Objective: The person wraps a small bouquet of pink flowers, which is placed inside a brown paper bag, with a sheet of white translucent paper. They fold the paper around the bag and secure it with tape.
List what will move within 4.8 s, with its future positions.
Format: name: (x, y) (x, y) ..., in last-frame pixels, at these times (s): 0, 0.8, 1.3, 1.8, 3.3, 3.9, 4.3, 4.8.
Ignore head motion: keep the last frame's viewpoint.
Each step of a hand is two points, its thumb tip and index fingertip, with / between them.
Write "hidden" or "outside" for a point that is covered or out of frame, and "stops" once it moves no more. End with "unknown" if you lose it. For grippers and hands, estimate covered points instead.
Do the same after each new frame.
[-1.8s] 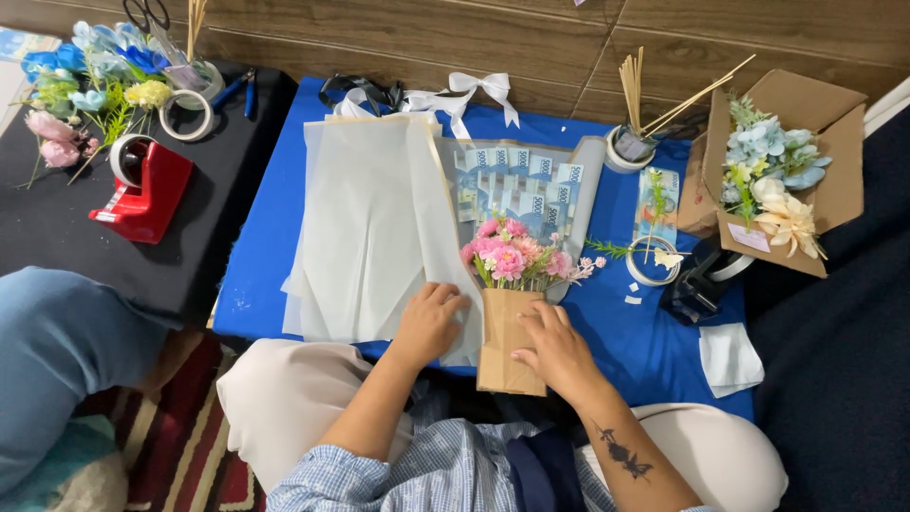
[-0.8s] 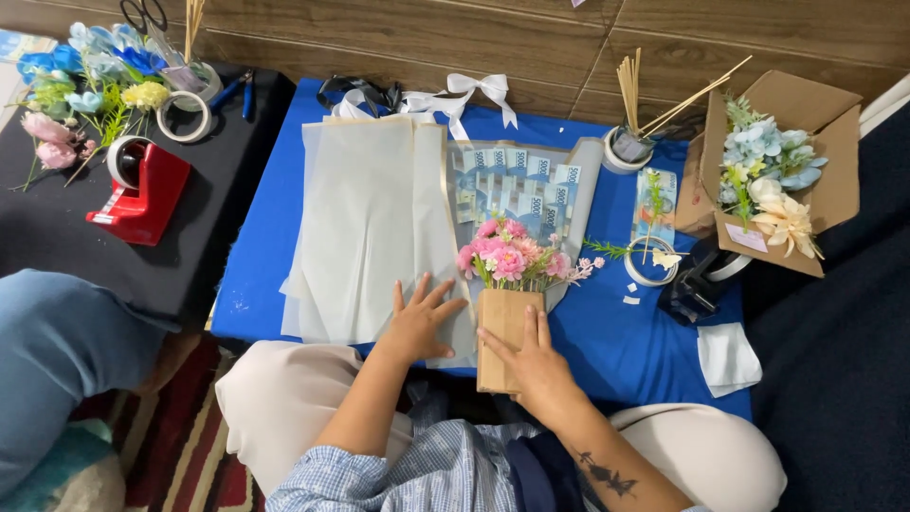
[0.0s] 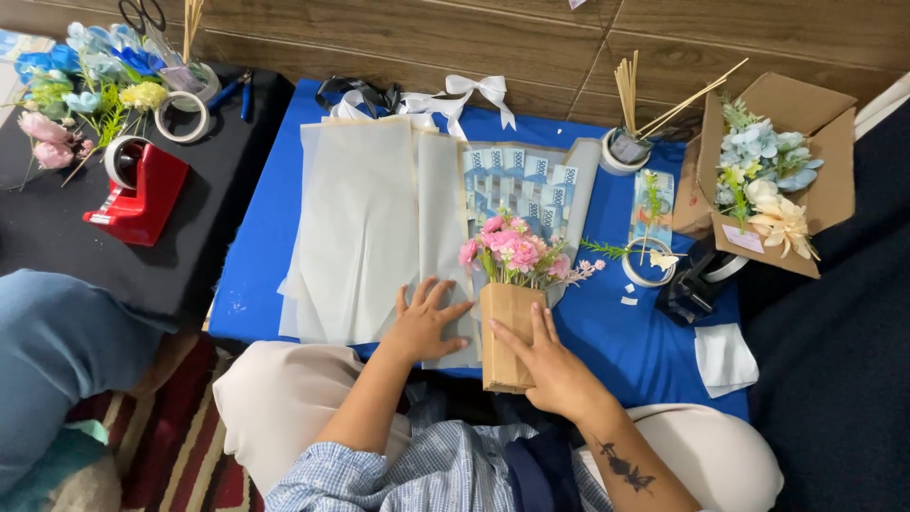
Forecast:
left hand: (468, 343)/(471, 304) (460, 338)/(472, 293) (475, 338)/(462, 280) (470, 331)/(462, 278) (477, 326)/(458, 269) (461, 318)/(449, 267) (463, 319)/(458, 270) (469, 323)/(469, 272)
right hand: (544, 383)/(492, 318) (529, 384)/(497, 316) (524, 387)/(492, 317) (523, 388)/(493, 317) (514, 389)/(494, 335) (517, 388)/(477, 332) stops

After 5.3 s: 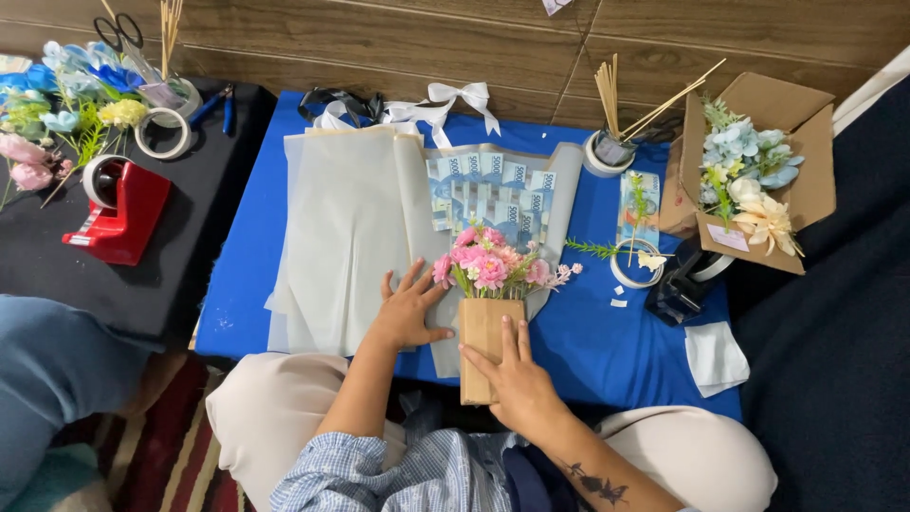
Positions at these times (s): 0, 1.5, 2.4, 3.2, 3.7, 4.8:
left hand: (453, 335)/(451, 279) (459, 338)/(457, 279) (460, 335)/(457, 286) (457, 335)/(451, 275) (459, 335)/(451, 277) (439, 306)/(411, 330)

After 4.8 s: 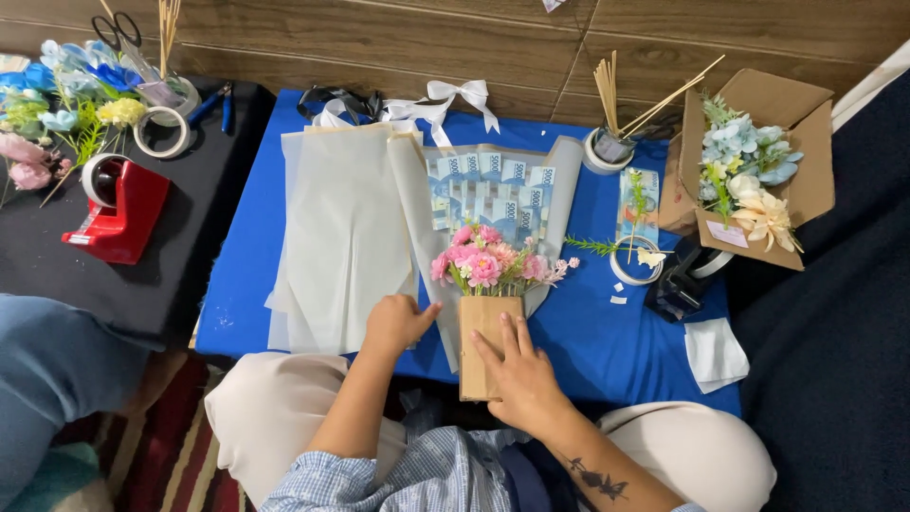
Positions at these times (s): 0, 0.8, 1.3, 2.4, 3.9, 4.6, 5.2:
strip of clear tape: hidden hidden hidden hidden hidden (710, 262) (690, 294)
left hand: (439, 304)/(411, 329) (446, 316)/(440, 314) (455, 311)/(453, 308) (483, 335)/(460, 315) (486, 342)/(458, 311) stops
right hand: (494, 401)/(473, 332) (467, 405)/(473, 330) (470, 403)/(473, 331) (497, 351)/(520, 329) (652, 284)/(648, 277) (701, 258)/(694, 270) (696, 303)/(678, 313)

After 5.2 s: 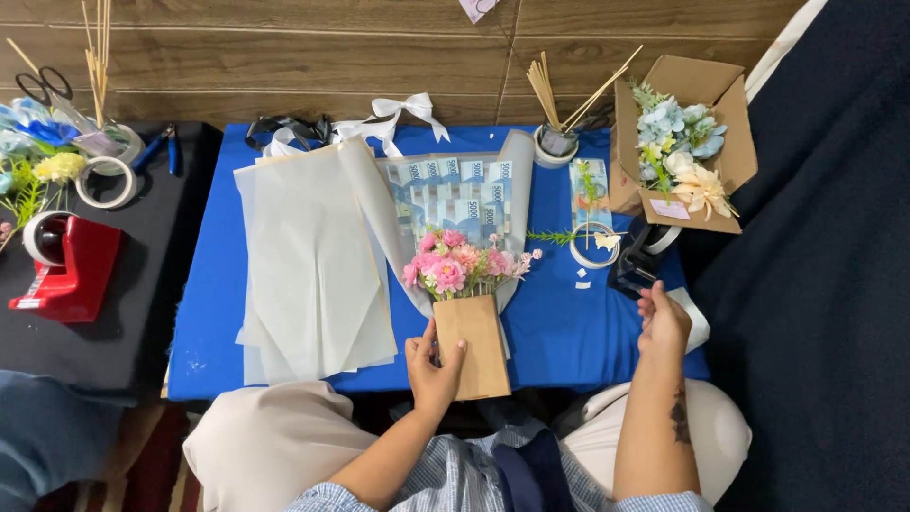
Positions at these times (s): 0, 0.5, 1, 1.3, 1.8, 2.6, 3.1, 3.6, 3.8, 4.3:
strip of clear tape: (651, 270) (652, 273) (646, 274) (644, 275) (645, 275) (606, 299) (479, 312) hidden hidden hidden
left hand: (460, 345)/(430, 319) (461, 345)/(430, 319) (461, 346)/(430, 320) (461, 346)/(430, 320) (461, 347)/(431, 319) (461, 345)/(432, 319) (465, 343)/(436, 317) (466, 346)/(450, 330) (463, 347)/(449, 335) (467, 341)/(440, 331)
right hand: (657, 278)/(643, 290) (663, 276)/(637, 304) (643, 279)/(635, 304) (641, 281)/(641, 307) (642, 285)/(642, 307) (604, 287)/(601, 309) (482, 313)/(483, 316) (423, 319)/(432, 313) (427, 315)/(429, 308) (432, 316)/(432, 300)

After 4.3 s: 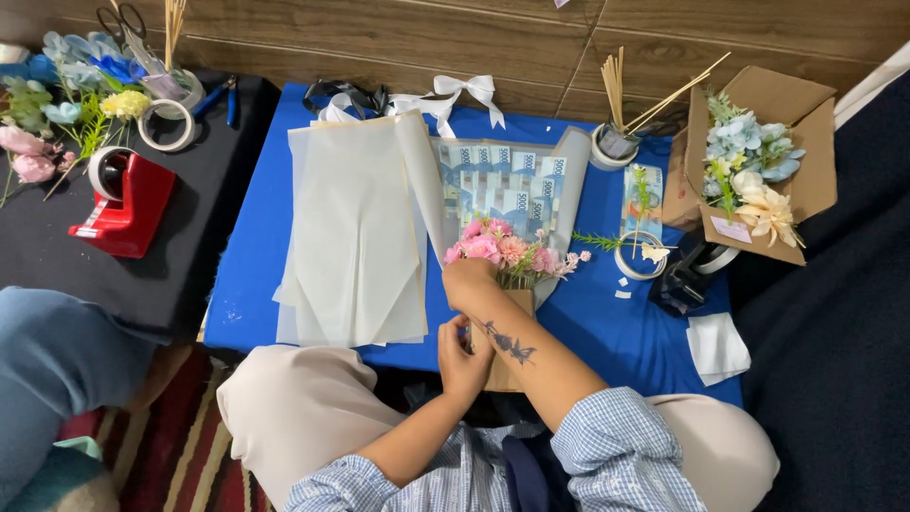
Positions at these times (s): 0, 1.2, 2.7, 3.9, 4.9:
left hand: (495, 333)/(469, 319) (496, 335)/(466, 312) (496, 334)/(471, 305) (495, 335)/(471, 297) (497, 332)/(472, 296)
right hand: (460, 302)/(462, 286) (464, 299)/(468, 286) (475, 297)/(477, 293) (477, 299)/(486, 302) (499, 304)/(512, 307)

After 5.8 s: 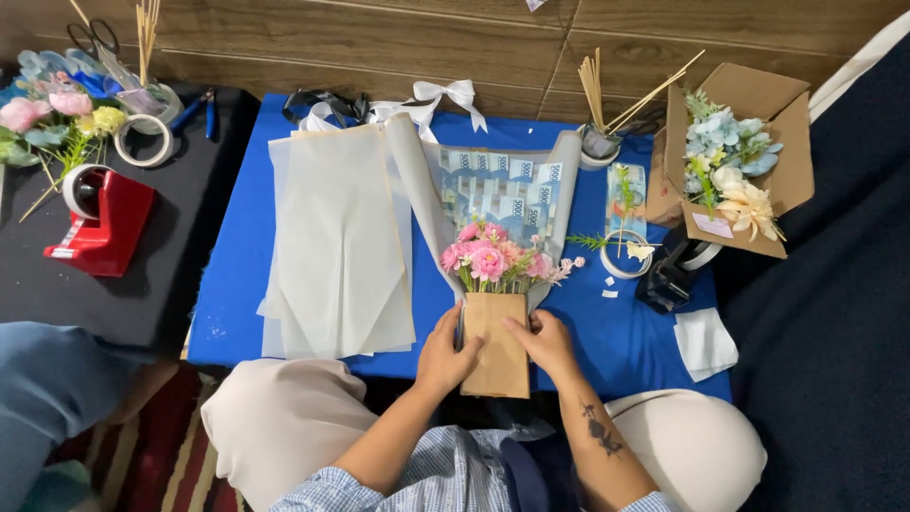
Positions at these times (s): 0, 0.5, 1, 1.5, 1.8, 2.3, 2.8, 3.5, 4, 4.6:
pink flower and banknote bouquet in brown paper base: (498, 262) (498, 260) (495, 258) (491, 259) (493, 262) (493, 263) (493, 266) (490, 272) (483, 273) (493, 290)
white translucent wrapping sheet: (434, 233) (436, 233) (428, 234) (426, 235) (429, 236) (429, 239) (429, 244) (425, 249) (405, 234) (416, 257)
left hand: (483, 335)/(461, 301) (458, 328)/(445, 298) (496, 326)/(463, 306) (493, 332)/(473, 315) (494, 343)/(478, 315) (494, 340)/(476, 320) (494, 347)/(472, 329) (435, 289)/(418, 279) (408, 267)/(446, 270) (379, 163)/(367, 128)
right hand: (502, 323)/(526, 323) (504, 322)/(523, 327) (504, 316)/(517, 320) (501, 318)/(522, 317) (493, 322)/(529, 309) (507, 322)/(515, 326) (505, 329)/(512, 333) (503, 339)/(515, 333) (498, 351)/(513, 318) (525, 348)/(525, 338)

